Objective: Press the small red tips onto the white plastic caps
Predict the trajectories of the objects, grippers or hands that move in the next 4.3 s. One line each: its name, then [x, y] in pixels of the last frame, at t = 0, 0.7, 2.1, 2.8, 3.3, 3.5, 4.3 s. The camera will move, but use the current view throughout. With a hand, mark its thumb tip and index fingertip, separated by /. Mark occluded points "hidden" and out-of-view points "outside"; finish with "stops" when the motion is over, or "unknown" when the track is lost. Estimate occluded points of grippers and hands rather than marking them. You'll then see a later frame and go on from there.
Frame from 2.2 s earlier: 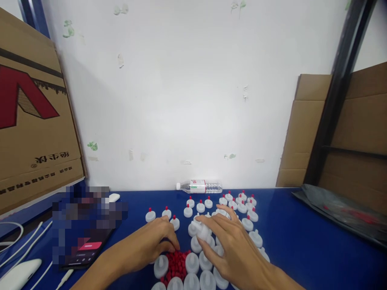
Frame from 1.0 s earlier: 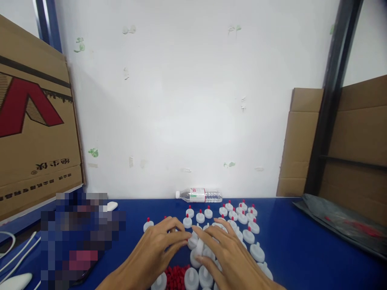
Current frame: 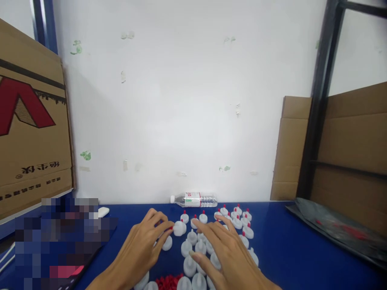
small red tip: hidden hidden hidden hidden [172, 243] [179, 237] [182, 249]
left hand: [170, 227]/[178, 226] [162, 221]/[169, 222] [172, 263]/[172, 267] [170, 276]/[170, 282] [174, 245]/[171, 250] [180, 238]/[180, 242] [186, 247]/[185, 250]
right hand: [195, 250]/[191, 224] [194, 264]/[182, 246] [195, 252]/[188, 240] [193, 257]/[187, 243] [194, 258]/[186, 241] [192, 261]/[185, 241] [194, 258]/[186, 238]

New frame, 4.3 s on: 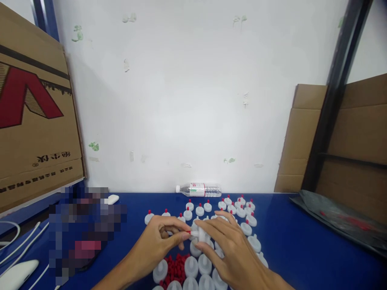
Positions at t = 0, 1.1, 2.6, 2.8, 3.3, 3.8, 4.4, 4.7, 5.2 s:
white plastic cap: [199, 234] [142, 226] [144, 233] stops
small red tip: [189, 234] hidden [143, 226] stops
white plastic cap: hidden hidden [201, 246] [200, 241] [200, 234] [200, 236] [163, 233] [150, 253] [150, 261]
small red tip: hidden hidden [179, 251] [181, 233] [189, 232] [189, 235] hidden hidden hidden
left hand: [192, 232]/[191, 235] [145, 214]/[140, 224] [175, 250]/[178, 253] [179, 232]/[184, 234] [191, 231]/[194, 234] [188, 232]/[193, 244] [168, 224]/[163, 234] [155, 231]/[151, 239] [166, 250]/[168, 257]
right hand: [200, 242]/[192, 224] [200, 246]/[192, 246] [196, 256]/[192, 244] [200, 247]/[191, 243] [202, 244]/[197, 238] [209, 242]/[194, 227] [205, 229]/[202, 234] [205, 230]/[200, 236] [204, 229]/[199, 225]

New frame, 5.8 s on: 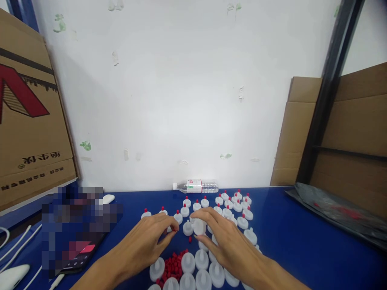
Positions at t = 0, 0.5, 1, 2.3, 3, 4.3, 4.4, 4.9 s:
white plastic cap: hidden hidden hidden hidden [204, 242] [203, 231] [202, 226] [200, 231]
left hand: [173, 232]/[177, 236] [184, 234]/[196, 232] [186, 230]/[189, 235] [182, 246]/[197, 239] [186, 240]/[190, 255] [185, 243]/[188, 252] stops
right hand: [201, 236]/[189, 218] [199, 242]/[187, 225] [203, 238]/[190, 233] [201, 230]/[197, 236] [203, 236]/[203, 241] [202, 233]/[193, 230] [204, 232]/[192, 226] [200, 239]/[192, 229]

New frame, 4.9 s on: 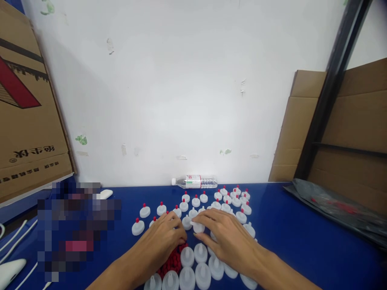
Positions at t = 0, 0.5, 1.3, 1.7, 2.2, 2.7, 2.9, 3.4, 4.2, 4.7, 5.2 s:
white plastic cap: [198, 226] [198, 226] [196, 227] [195, 221] [181, 224] [182, 229] [181, 230] [177, 231] stops
white plastic cap: hidden hidden hidden hidden hidden hidden hidden hidden [203, 216] [197, 219] [197, 223]
left hand: [182, 237]/[184, 244] [182, 221]/[197, 218] [186, 220]/[191, 235] [187, 218]/[192, 229] [177, 218]/[185, 220] [177, 222]/[186, 226] [176, 223]/[183, 230] [174, 222]/[182, 225] [175, 243]/[177, 252] [181, 221]/[188, 220] [183, 221]/[191, 225]
right hand: [199, 233]/[191, 224] [198, 235]/[191, 221] [198, 234]/[188, 217] [201, 227]/[188, 211] [207, 210]/[199, 201] [203, 220]/[196, 207] [202, 219]/[196, 208] [203, 218]/[196, 210] [203, 219]/[194, 214] [201, 229]/[189, 213] [206, 227]/[191, 223]

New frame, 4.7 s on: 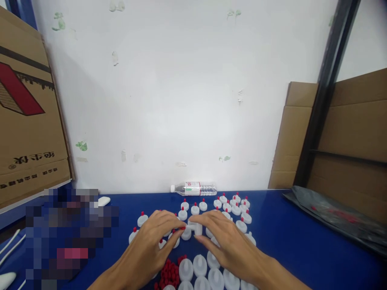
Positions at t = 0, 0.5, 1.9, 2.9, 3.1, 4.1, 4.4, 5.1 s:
white plastic cap: [197, 229] [196, 232] [199, 241] stops
small red tip: [183, 228] [186, 231] [200, 232] stops
white plastic cap: hidden hidden hidden [196, 227] [196, 229] [198, 239] stops
left hand: [180, 231]/[188, 229] [182, 230]/[190, 235] [183, 232]/[194, 233] [179, 254]/[184, 261] [181, 252]/[185, 261] [188, 241]/[189, 239] [188, 240]/[190, 237] [188, 232]/[185, 250]
right hand: [200, 239]/[188, 222] [205, 237]/[191, 233] [205, 222]/[202, 230] [198, 237]/[191, 222] [197, 238]/[191, 223] [197, 247]/[193, 233] [196, 246]/[190, 229] [194, 245]/[188, 226]

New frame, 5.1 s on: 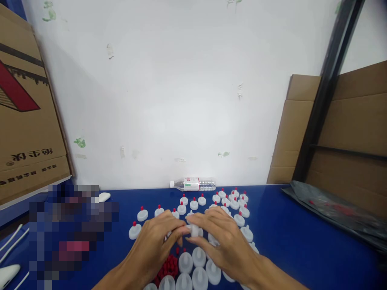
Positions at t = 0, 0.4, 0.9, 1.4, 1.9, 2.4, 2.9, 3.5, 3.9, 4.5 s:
white plastic cap: [193, 231] [184, 224] [185, 234] stops
white plastic cap: hidden hidden hidden [198, 210] [194, 222] [193, 222] [194, 221] [194, 231] [195, 224] [197, 217]
small red tip: hidden hidden hidden hidden [184, 225] [184, 223] [185, 222] [185, 229] [186, 222] [197, 210]
left hand: [186, 226]/[183, 243] [174, 221]/[186, 224] [177, 225]/[188, 221] [183, 248]/[176, 256] [180, 228]/[187, 229] [182, 223]/[189, 225] [184, 222]/[188, 225] [184, 230]/[185, 247] [179, 225]/[185, 226] [170, 234]/[170, 244]
right hand: [191, 239]/[185, 220] [195, 233]/[187, 210] [197, 228]/[190, 217] [200, 218]/[192, 209] [195, 233]/[188, 229] [196, 234]/[190, 231] [204, 228]/[194, 234] [202, 235]/[193, 244] [204, 230]/[189, 232] [206, 213]/[199, 213]

